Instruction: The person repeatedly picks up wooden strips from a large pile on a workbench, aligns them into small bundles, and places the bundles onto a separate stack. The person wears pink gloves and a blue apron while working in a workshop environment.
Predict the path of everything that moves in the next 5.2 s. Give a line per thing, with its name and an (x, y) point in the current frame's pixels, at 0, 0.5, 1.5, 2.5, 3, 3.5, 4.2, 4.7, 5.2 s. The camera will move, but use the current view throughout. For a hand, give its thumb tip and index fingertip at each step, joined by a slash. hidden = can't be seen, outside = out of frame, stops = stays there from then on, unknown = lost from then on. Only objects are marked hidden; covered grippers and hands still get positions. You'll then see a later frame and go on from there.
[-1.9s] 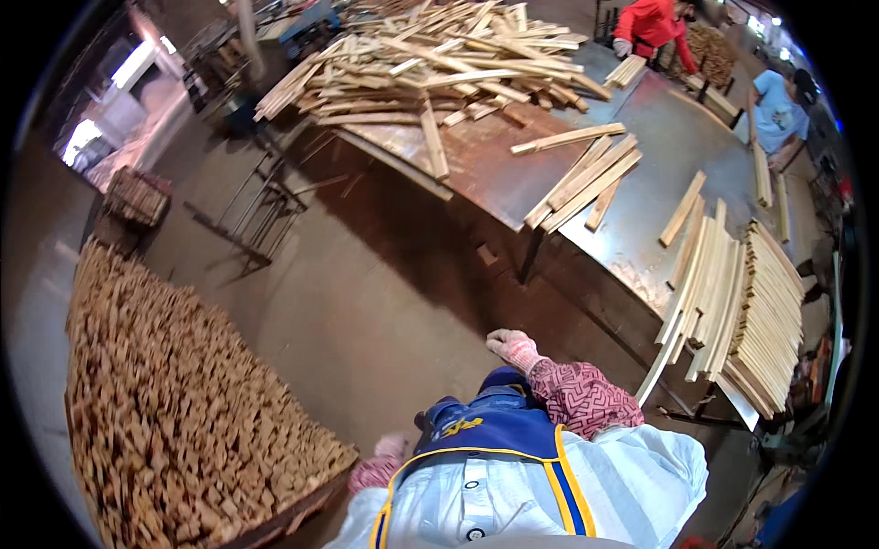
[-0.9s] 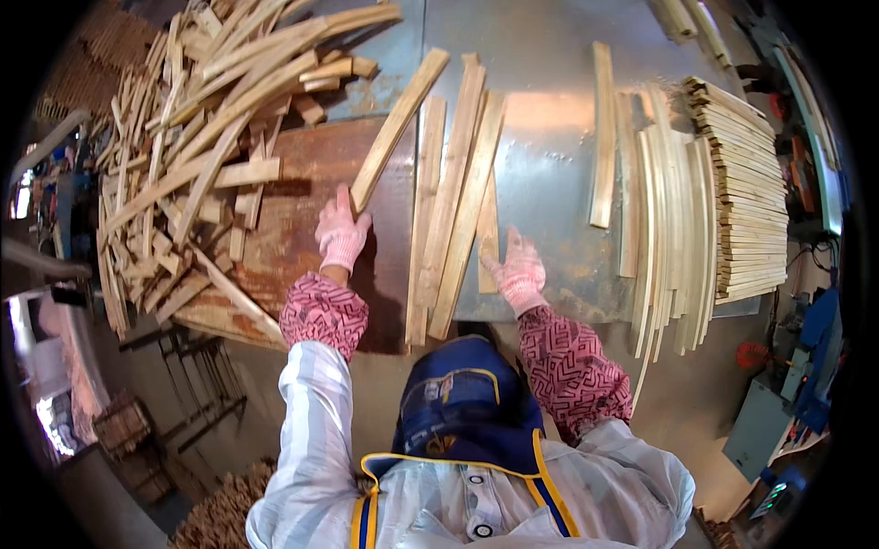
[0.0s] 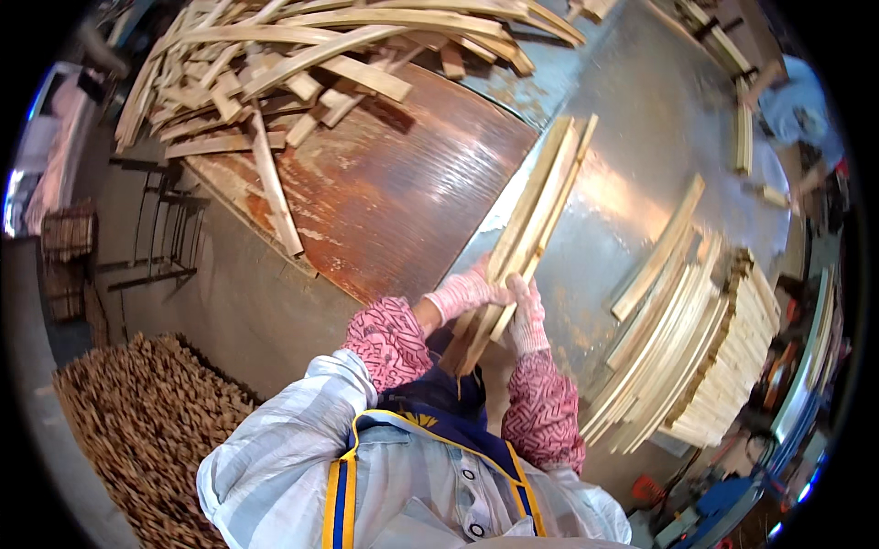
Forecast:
bundle of wooden strips: (529, 233) (378, 262) (126, 535) hidden hidden hidden hidden hidden hidden
wooden strip: hidden hidden hidden hidden hidden (260, 72) (284, 151) (282, 164) (329, 246)
wooden strip: hidden hidden hidden hidden (299, 64) (299, 64) (299, 64) (307, 91) (401, 254)
left hand: (512, 299)/(505, 260) (386, 400)/(371, 329) (132, 512)/(138, 524) (240, 415)/(231, 398) (250, 317)/(249, 291) (243, 270)/(246, 246) (288, 210)/(293, 194) (297, 268)/(298, 253) (347, 301)/(347, 285)
right hand: (509, 284)/(512, 273) (388, 373)/(391, 339) (134, 515)/(121, 506) (310, 347)/(318, 338) (250, 158)/(263, 141) (249, 105)/(262, 85) (327, 219)/(331, 207) (368, 79)/(360, 57) (394, 231)/(368, 252)

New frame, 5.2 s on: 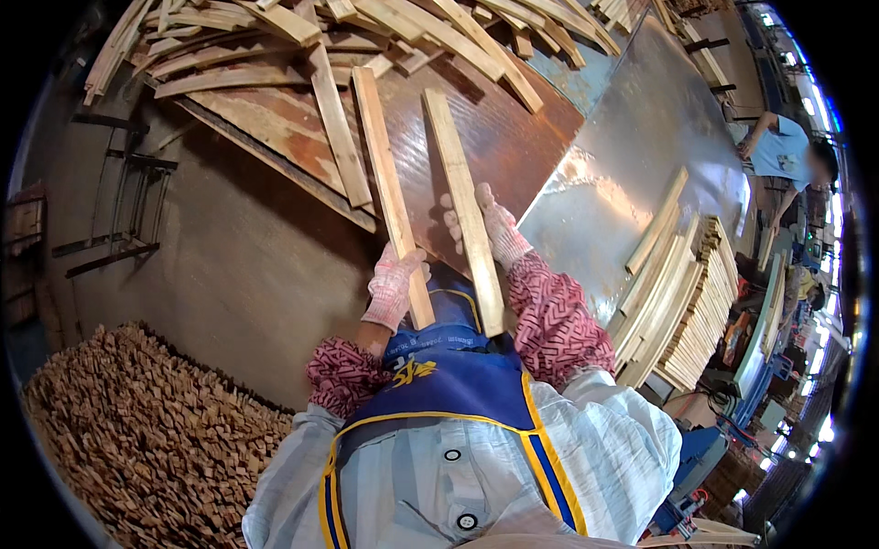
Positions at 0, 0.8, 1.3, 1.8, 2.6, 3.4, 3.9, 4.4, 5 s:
wooden strip: (390, 195) (433, 164) (389, 165) (404, 188) stops
wooden strip: (464, 209) (590, 167) stops
wooden strip: hidden (448, 174) (428, 181) (428, 181) (428, 181) (428, 181) (428, 181) (446, 174) (359, 91)
wooden strip: hidden (453, 57) (435, 43) (477, 122) (521, 162) (446, 208) (389, 259) (266, 365) (182, 289)
wooden strip: hidden (485, 61) (485, 61) (485, 61) (496, 133) (493, 148) (495, 185) (460, 169) (359, 81)
left hand: (419, 253)/(410, 238) (478, 241)/(452, 220) (418, 240)/(389, 227) (489, 170)/(478, 159) (531, 244)/(527, 239) (427, 269)/(412, 258) (386, 294)/(375, 280) (297, 365)/(291, 355) (227, 297)/(227, 291)
right hand: (483, 184)/(449, 202) (477, 187)/(466, 193) (469, 99)/(478, 70) (528, 193)/(513, 193) (515, 204)/(513, 188) (510, 190)/(509, 167) (504, 225)/(488, 210) (459, 234)/(485, 196) (361, 192)/(360, 152)

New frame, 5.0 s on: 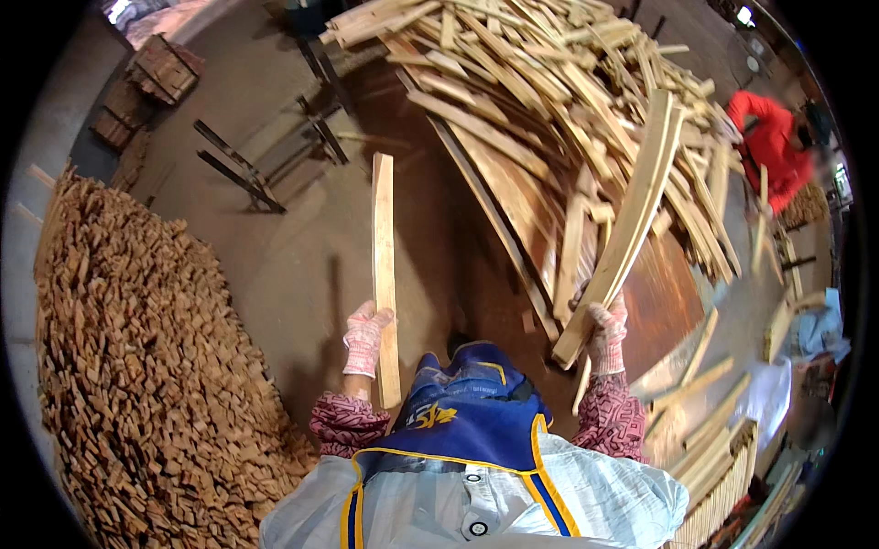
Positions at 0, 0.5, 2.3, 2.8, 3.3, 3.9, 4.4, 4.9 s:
wooden strip: (625, 236) (407, 109) (418, 18) hidden hidden hidden hidden hidden
wooden strip: (385, 279) (297, 168) (379, 38) hidden hidden hidden hidden hidden
wooden strip: (621, 226) (382, 98) (389, 8) (400, 7) (425, 46) (450, 38) (482, 39) (540, 59)
pile of loose wooden strips: (577, 110) (577, 110) (577, 110) (577, 110) (577, 110) (545, 103) (561, 107) (611, 120)
left hand: (388, 311)/(388, 306) (318, 206)/(318, 208) (321, 134)/(322, 134) (404, 36)/(410, 39) (429, 53)/(435, 55) (446, 54)/(450, 57) (474, 60)/(477, 60) (528, 103)/(534, 102)
right hand: (589, 305)/(599, 276) (435, 192)/(436, 162) (382, 54)/(401, 57) (386, 61)/(411, 50) (494, 100)/(500, 128) (497, 119)/(512, 129) (530, 152)/(539, 154) (608, 214)/(610, 215)

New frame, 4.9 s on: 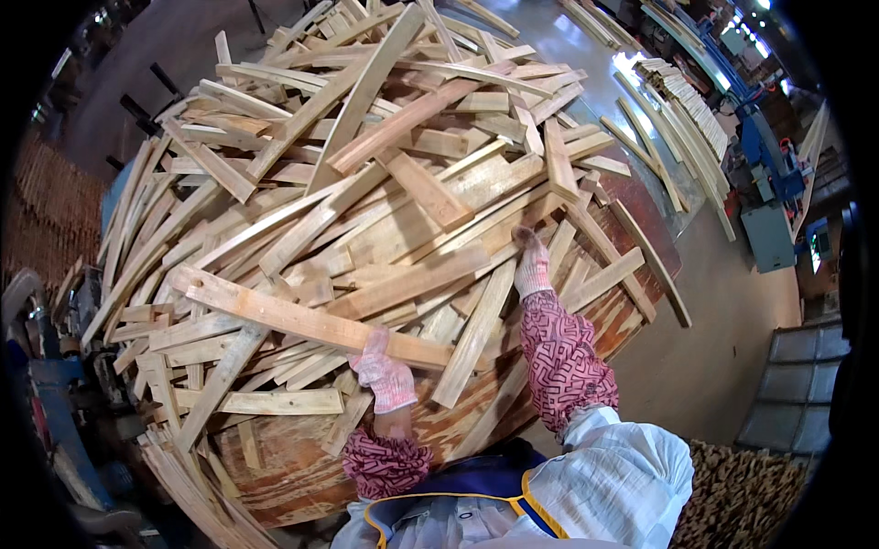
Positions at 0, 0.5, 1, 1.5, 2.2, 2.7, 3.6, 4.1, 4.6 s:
wooden strip: (316, 324) (381, 230) (300, 406) (348, 453) (316, 449) (341, 466) hidden hidden hidden
pile of loose wooden strips: (378, 192) (412, 205) (240, 335) stops
wooden strip: hidden hidden hidden (276, 338) (360, 419) (352, 430) hidden hidden hidden
wooden strip: hidden hidden hidden hidden (296, 358) (296, 358) (327, 457) hidden hidden
bundle of aligned wooden strips: hidden hidden hidden hidden hidden hidden (336, 460) (343, 470) (356, 470)
wooden strip: hidden hidden hidden hidden (247, 339) (247, 339) (248, 349) (304, 458) (342, 465)
left hand: (389, 341)/(382, 329) (443, 275)/(432, 260) (342, 405)/(320, 394) (357, 442)/(344, 451) (307, 451)/(305, 439) (343, 460)/(334, 469) (357, 450)/(330, 478) (352, 460)/(327, 488) (356, 448)/(324, 473)
right hand: (532, 236)/(524, 230) (568, 178)/(571, 180) (511, 337)/(521, 324) (309, 325)/(272, 298) (379, 418)/(376, 425) (368, 440)/(369, 436) (255, 353)/(230, 346) (282, 468)/(277, 440) (369, 437)/(339, 410)

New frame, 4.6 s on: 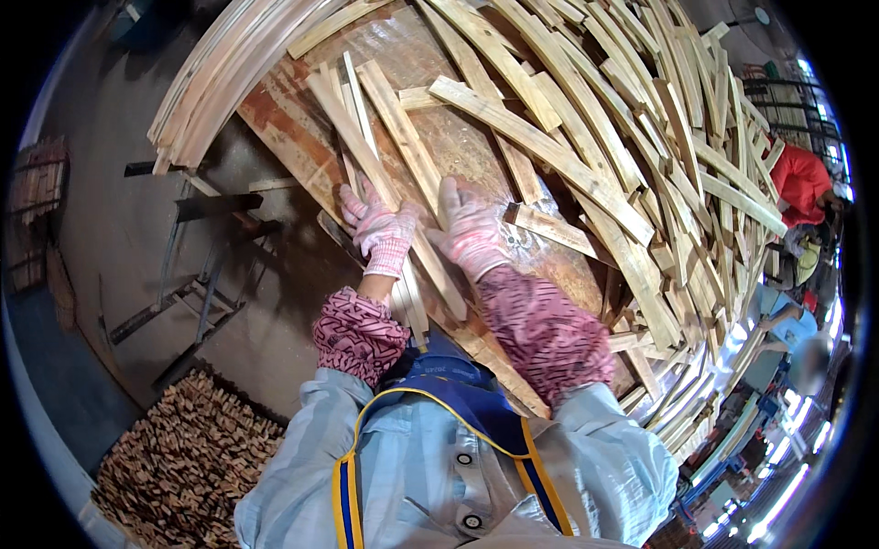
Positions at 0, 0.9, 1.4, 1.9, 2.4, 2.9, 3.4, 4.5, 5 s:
bundle of aligned wooden strips: (378, 213) (386, 197) (386, 189) (390, 181) (367, 191) (373, 184) (392, 171) (397, 187) (397, 187)
wooden strip: (547, 151) (407, 184) hidden hidden hidden hidden hidden hidden hidden
wooden strip: (488, 93) (488, 93) (409, 167) hidden hidden hidden hidden hidden hidden
wooden strip: (501, 55) (501, 55) (501, 55) (412, 136) hidden hidden hidden hidden hidden
wooden strip: (423, 97) (423, 97) (423, 97) (423, 97) (452, 31) outside outside hidden hidden
wooden strip: (341, 22) (341, 22) (341, 22) (341, 22) (341, 22) (341, 22) (341, 22) outside outside
wooden strip: outside outside outside outside outside outside outside outside (481, 31)
left hand: (409, 206)/(358, 174) (425, 207)/(383, 173) (429, 202)/(378, 168) (437, 201)/(378, 166) (415, 228)/(357, 191) (416, 209)/(363, 171) (415, 205)/(370, 166) (330, 61)/(316, 43) (313, 101)/(305, 69)
right hand: (435, 219)/(457, 178) (430, 180)/(439, 168) (470, 181)/(470, 165) (453, 217)/(456, 210) (463, 54)/(465, 46) outside outside outside (494, 137)/(481, 131)

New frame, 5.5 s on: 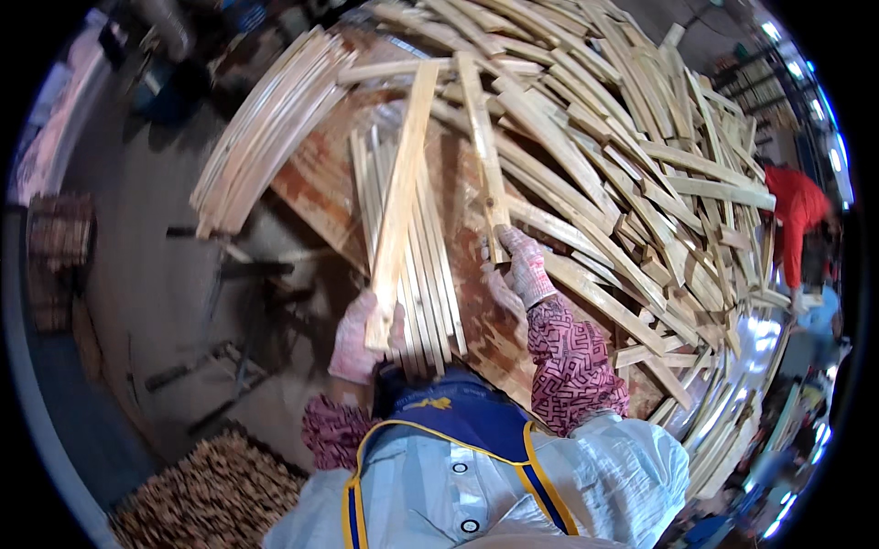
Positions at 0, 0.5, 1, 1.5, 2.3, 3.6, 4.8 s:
wooden strip: (402, 199) (335, 245) (398, 211) (415, 172) (397, 203) (363, 200) (363, 200)
wooden strip: (485, 154) (472, 205) (413, 169) (294, 151) (296, 148) (296, 148) hidden
wooden strip: (391, 69) (391, 69) (391, 69) (391, 69) (443, 195) (488, 266) (663, 381)
left hand: (362, 295)/(390, 296) (336, 307)/(363, 316) (407, 313)/(392, 285) (405, 328)/(399, 309) (393, 315)/(389, 297) (385, 307)/(376, 288) (560, 391)/(562, 379)
right hand: (502, 230)/(491, 228) (508, 279)/(501, 284) (417, 185)/(438, 156) (300, 154)/(321, 142) (443, 283)/(438, 259) (486, 330)/(481, 329) (605, 437)/(604, 437)

